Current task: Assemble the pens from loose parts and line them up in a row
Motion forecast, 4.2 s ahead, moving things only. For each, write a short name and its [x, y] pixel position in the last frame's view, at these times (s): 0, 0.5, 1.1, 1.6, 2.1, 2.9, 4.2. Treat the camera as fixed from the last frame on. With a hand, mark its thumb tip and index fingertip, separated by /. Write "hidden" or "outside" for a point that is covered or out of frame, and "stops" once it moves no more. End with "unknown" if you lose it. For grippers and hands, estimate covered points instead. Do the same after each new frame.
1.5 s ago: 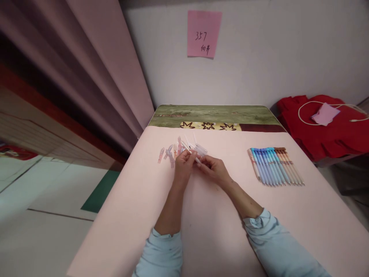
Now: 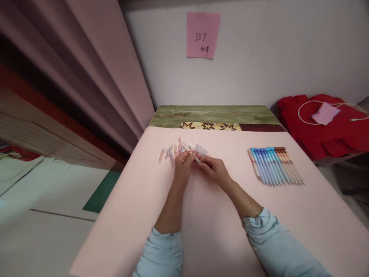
pale pink pen: [194, 155] [195, 155] [195, 155] [193, 154] [196, 153] [249, 157] [242, 161]
left hand: [197, 153]/[198, 154] [200, 153]/[199, 154] [199, 153]/[199, 156] [197, 153]/[197, 155] [198, 153]/[196, 156] [163, 146]/[171, 152] [147, 149]/[158, 154]
right hand: [199, 164]/[200, 167] [199, 164]/[201, 164] [200, 163]/[202, 166] [201, 161]/[201, 165] [199, 164]/[200, 163] [254, 167]/[254, 171] [227, 160]/[228, 163]

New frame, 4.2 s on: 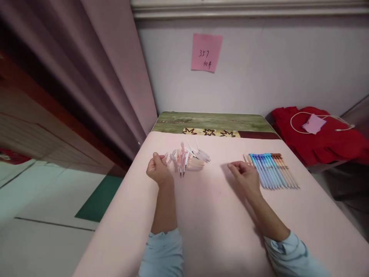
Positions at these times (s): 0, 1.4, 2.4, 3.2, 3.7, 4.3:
pale pink lower pen barrel: hidden [197, 158] [210, 149] [196, 160] stops
white pen refill: hidden [181, 165] [183, 157] [176, 144] [177, 145] [184, 147]
left hand: [154, 153]/[163, 158] [172, 157]/[173, 157] [186, 162]/[185, 165] [184, 151]/[183, 150] [184, 152]/[184, 151] [191, 154]/[190, 154]
right hand: [230, 164]/[230, 167] [200, 162]/[200, 162] [212, 150]/[207, 152] [195, 164]/[194, 163] stops

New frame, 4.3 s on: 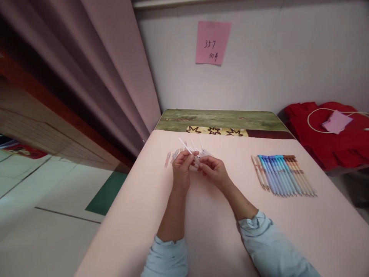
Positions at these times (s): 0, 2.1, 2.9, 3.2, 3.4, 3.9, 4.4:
pale pink lower pen barrel: [199, 162] [217, 156] [213, 155] [213, 154] [212, 154] [211, 155] [206, 157]
white pen refill: [187, 148] [216, 144] [212, 144] [212, 143] [212, 144] [210, 144] [203, 147]
pale pink upper pen barrel: hidden hidden hidden hidden hidden [179, 160] [171, 144]
left hand: [194, 156]/[193, 155] [166, 162]/[165, 162] [179, 160]/[180, 159] [181, 160]/[181, 160] [181, 161]/[181, 162] [181, 161]/[181, 163] [177, 151]/[174, 151]
right hand: [199, 165]/[198, 163] [218, 152]/[216, 152] [215, 152]/[211, 153] [215, 152]/[209, 152] [215, 153]/[209, 153] [214, 153]/[209, 154] [208, 157]/[205, 158]

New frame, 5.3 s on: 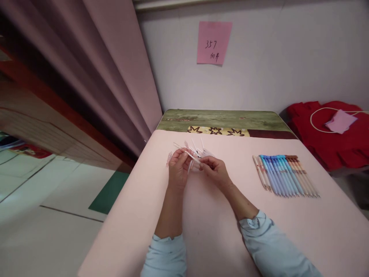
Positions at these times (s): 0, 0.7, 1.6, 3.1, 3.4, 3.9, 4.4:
left hand: [188, 153]/[186, 151] [194, 153]/[191, 153] [191, 153]/[188, 153] [194, 152]/[194, 153] stops
right hand: [200, 165]/[199, 163] [204, 158]/[206, 161] [201, 161]/[204, 159] [202, 162]/[203, 160] [203, 160]/[202, 166] [200, 162]/[201, 164] [198, 162]/[199, 163]

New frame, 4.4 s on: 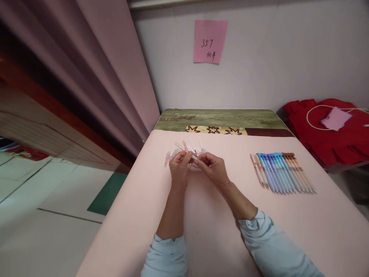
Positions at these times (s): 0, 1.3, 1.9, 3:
pale pink lower pen barrel: [198, 160] [203, 159] [253, 168] [255, 176]
pale pink upper pen barrel: [182, 148] [195, 148] [249, 159] [250, 159]
left hand: [192, 152]/[192, 154] [198, 155]/[199, 157] [175, 150]/[180, 155] [169, 151]/[172, 154]
right hand: [195, 161]/[196, 162] [204, 159]/[205, 162] [253, 170]/[257, 173] [213, 158]/[211, 162]

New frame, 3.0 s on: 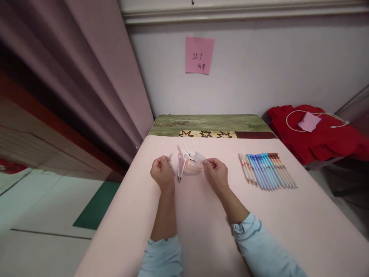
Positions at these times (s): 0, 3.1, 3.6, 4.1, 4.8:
translucent gray lower pen barrel: [199, 156] [199, 156] [199, 156] [200, 162] [202, 164]
right hand: [207, 161]/[205, 164] [208, 157]/[209, 156] [207, 159]/[208, 158] [211, 159]/[210, 157] [213, 163]/[212, 160]

